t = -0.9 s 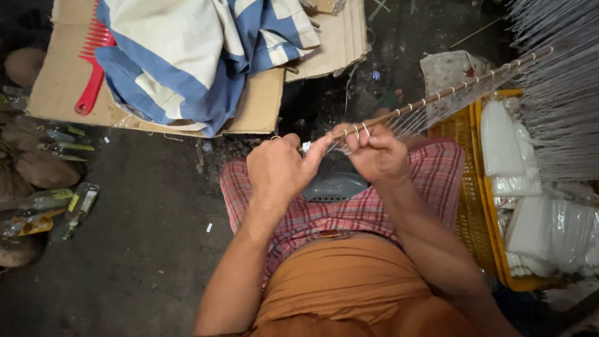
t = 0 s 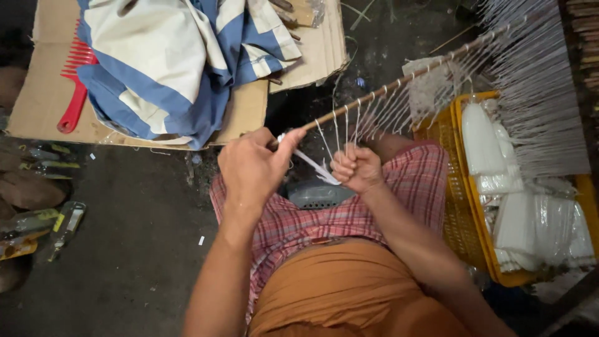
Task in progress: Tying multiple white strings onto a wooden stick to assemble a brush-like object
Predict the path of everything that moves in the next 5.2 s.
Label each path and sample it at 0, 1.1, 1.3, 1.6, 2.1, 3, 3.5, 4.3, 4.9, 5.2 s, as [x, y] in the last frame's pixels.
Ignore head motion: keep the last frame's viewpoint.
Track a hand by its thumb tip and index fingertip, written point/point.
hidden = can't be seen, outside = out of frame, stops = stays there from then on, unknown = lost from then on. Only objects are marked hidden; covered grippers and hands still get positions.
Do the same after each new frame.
wooden stick with white strings: [398, 84] [387, 86] [397, 92] [391, 93] [391, 92] [385, 89] [378, 89] [364, 93] [366, 89] [374, 88]
small bunch of white strings: [304, 157] [303, 157] [308, 151] [304, 153] [314, 157] [315, 156] [318, 164] [315, 164] [305, 158] [307, 157]
left hand: [301, 134]/[272, 151] [297, 143]/[285, 151] [302, 148]/[293, 137] [294, 151]/[301, 142] [297, 155]/[310, 141] [295, 156]/[308, 143] [297, 159]/[313, 149] [302, 167]/[310, 158] [294, 158]/[305, 145] [294, 158]/[306, 145]
right hand: [359, 151]/[356, 158] [317, 150]/[318, 128] [317, 141]/[308, 143] [323, 132]/[318, 134] [318, 152]/[316, 146] [323, 148]/[319, 146] [329, 138]/[325, 142] [328, 138]/[325, 144] [328, 143]/[322, 134] [331, 142]/[324, 133]

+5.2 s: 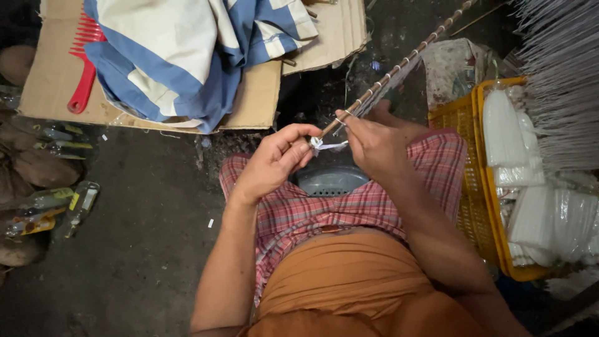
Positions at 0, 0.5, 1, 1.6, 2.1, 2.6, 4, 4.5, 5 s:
wooden stick with white strings: [395, 70] [377, 54] [392, 64] [389, 62] [391, 63] [385, 64] [408, 63] [413, 29] [437, 45]
small bunch of white strings: [320, 144] [311, 138] [326, 132] [332, 141] [336, 150] [325, 135] [321, 144] [323, 124] [348, 123]
left hand: [307, 144]/[320, 132] [301, 130]/[314, 113] [318, 136]/[331, 120] [315, 135]/[328, 120] [316, 137]/[334, 125] [315, 138]/[329, 121] [312, 130]/[322, 120] [308, 106]/[316, 99] [343, 117]/[348, 112]
right hand: [346, 129]/[339, 118] [348, 167]/[352, 167] [328, 136]/[327, 129] [341, 131]/[336, 128] [355, 116]/[347, 118] [332, 138]/[333, 131] [343, 126]/[337, 123] [351, 157]/[354, 157] [355, 111]/[351, 113]

